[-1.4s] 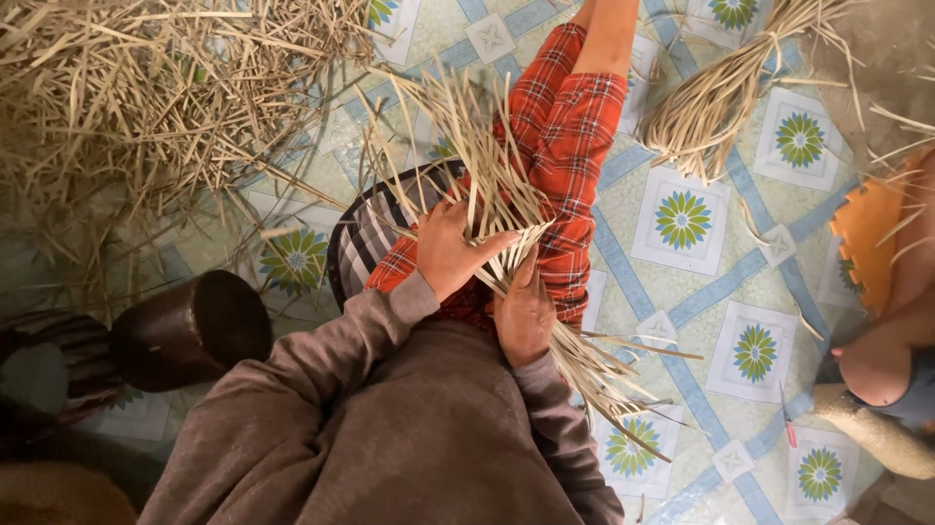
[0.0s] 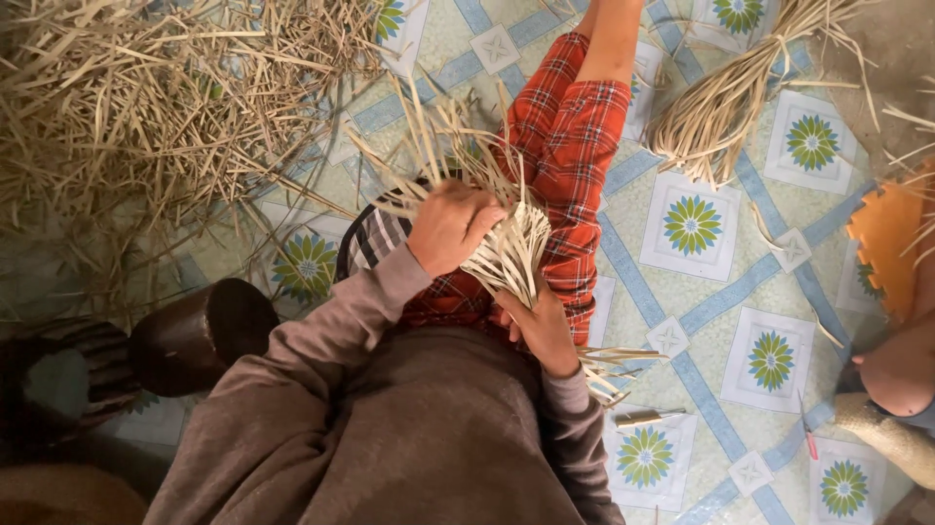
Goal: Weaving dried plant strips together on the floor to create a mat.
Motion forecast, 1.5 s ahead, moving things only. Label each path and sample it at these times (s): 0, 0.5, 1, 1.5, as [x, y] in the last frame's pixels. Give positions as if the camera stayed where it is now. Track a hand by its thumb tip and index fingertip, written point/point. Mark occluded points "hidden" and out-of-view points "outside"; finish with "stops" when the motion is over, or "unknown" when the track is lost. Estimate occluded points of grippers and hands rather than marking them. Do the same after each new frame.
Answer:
left hand: [501, 209]/[491, 215] [498, 187]/[489, 198] [521, 217]/[519, 216] [524, 216]/[512, 211]
right hand: [495, 294]/[506, 290] [534, 335]/[539, 329] [503, 285]/[548, 258] [526, 274]/[525, 283]

